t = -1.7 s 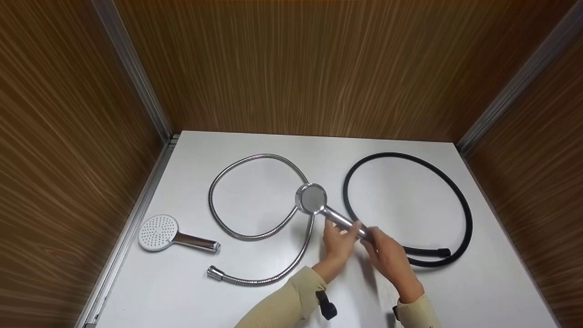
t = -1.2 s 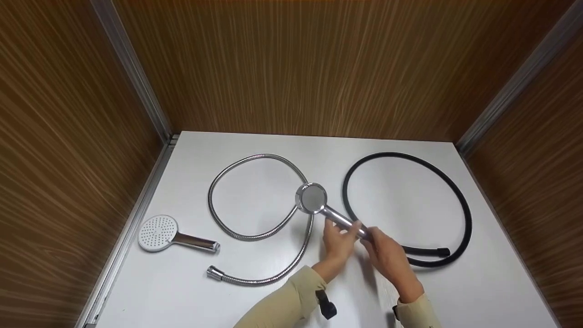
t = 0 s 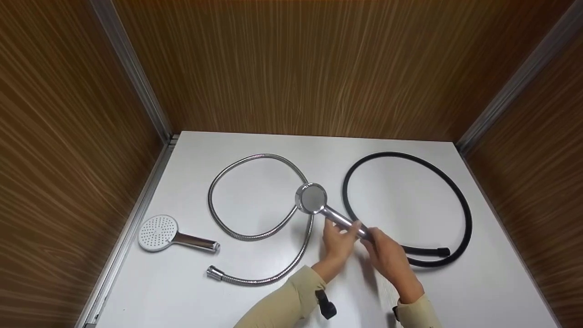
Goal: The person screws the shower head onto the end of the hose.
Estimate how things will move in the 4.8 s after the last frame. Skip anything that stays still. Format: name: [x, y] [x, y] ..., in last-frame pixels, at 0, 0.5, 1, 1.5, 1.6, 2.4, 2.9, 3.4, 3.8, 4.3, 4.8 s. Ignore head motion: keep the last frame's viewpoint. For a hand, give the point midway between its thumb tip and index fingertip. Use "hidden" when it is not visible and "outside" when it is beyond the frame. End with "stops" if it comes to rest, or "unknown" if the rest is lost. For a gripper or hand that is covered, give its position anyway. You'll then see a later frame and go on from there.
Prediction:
small chrome shower head: [324, 210] [324, 210] [324, 210] [324, 210] [324, 210] [324, 209] [325, 209] [327, 204] [330, 199] [333, 199] [336, 199]

